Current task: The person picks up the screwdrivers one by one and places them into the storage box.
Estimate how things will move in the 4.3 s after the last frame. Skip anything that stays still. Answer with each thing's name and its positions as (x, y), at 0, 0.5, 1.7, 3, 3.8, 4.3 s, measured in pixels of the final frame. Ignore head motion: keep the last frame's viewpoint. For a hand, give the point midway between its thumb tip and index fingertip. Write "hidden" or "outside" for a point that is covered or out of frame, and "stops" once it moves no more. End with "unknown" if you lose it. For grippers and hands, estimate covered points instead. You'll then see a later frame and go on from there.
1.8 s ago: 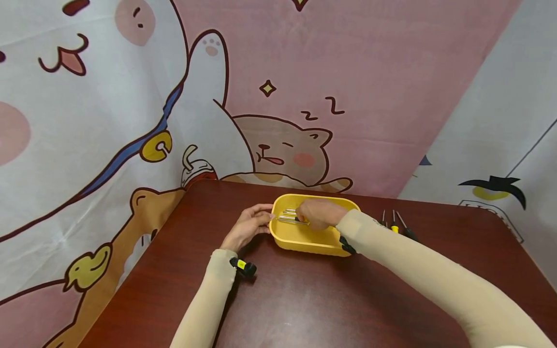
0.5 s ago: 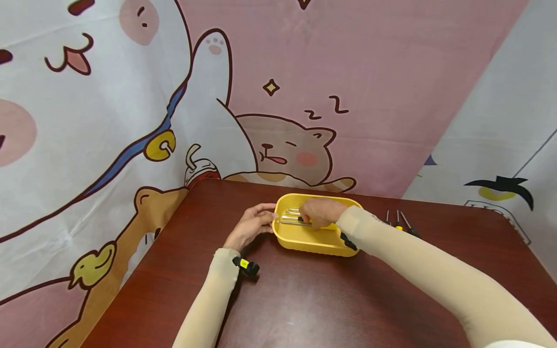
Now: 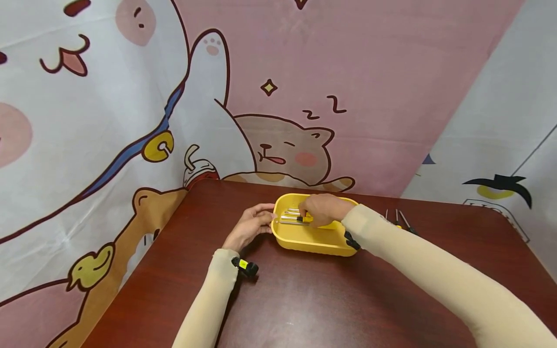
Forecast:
right hand: (313, 223) (308, 218) (346, 206) (405, 198) (413, 225) (419, 232)

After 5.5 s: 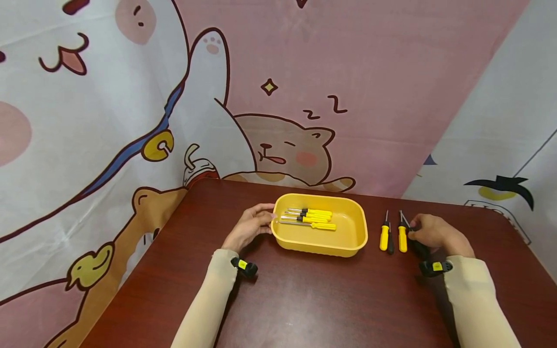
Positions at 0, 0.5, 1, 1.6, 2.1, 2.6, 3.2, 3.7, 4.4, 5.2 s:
large black-handled screwdriver: (412, 230) (414, 226) (414, 225) (413, 217) (411, 211) (403, 207) (385, 206) (370, 207) (353, 206) (338, 208)
right hand: (419, 234) (421, 230) (421, 230) (419, 219) (416, 211) (408, 208) (390, 208) (376, 211) (358, 209) (344, 211)

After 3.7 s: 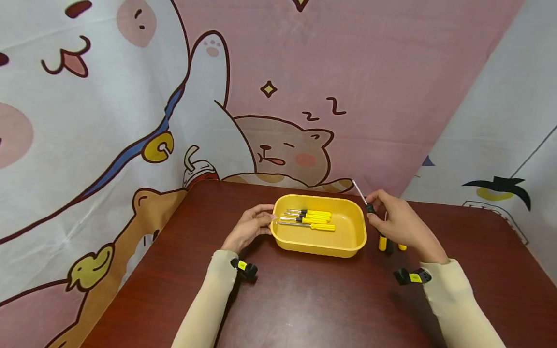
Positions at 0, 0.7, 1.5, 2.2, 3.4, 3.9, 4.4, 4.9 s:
large black-handled screwdriver: (369, 208) (352, 207) (337, 209) (325, 217) (307, 228) stops
right hand: (374, 211) (357, 210) (343, 212) (333, 220) (314, 231) stops

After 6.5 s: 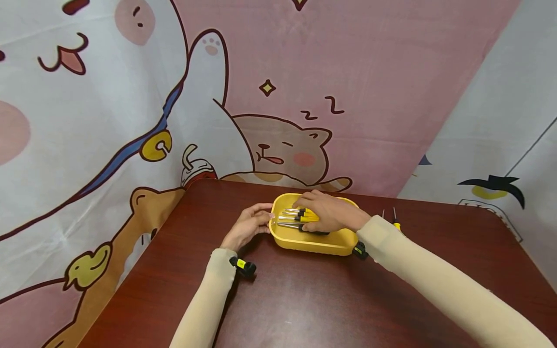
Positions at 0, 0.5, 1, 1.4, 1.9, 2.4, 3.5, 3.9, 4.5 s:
right hand: (304, 218) (310, 209) (327, 194) (355, 187) (386, 184) (402, 190) (402, 209) (402, 217) (401, 223)

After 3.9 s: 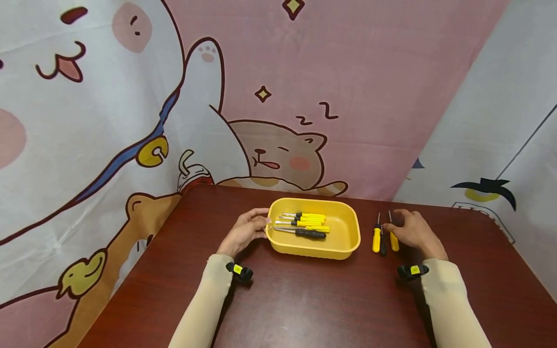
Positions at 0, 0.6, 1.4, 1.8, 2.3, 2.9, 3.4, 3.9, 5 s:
short yellow-handled screwdriver: (393, 233) (392, 230) (393, 229) (393, 223) (393, 213) (385, 204) (372, 203) (355, 208) (334, 214)
right hand: (398, 220) (396, 226) (398, 228) (398, 222) (396, 210) (388, 200) (376, 200) (357, 204) (336, 213)

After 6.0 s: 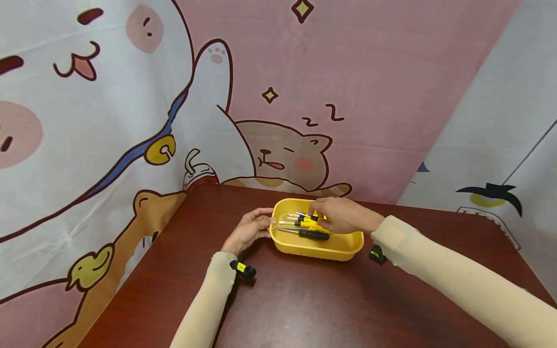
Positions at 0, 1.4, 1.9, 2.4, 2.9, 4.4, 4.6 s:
short yellow-handled screwdriver: (312, 218) (297, 232) (295, 234) (296, 237) stops
right hand: (320, 221) (304, 236) (300, 237) (301, 240) (300, 241) (301, 218) (305, 214)

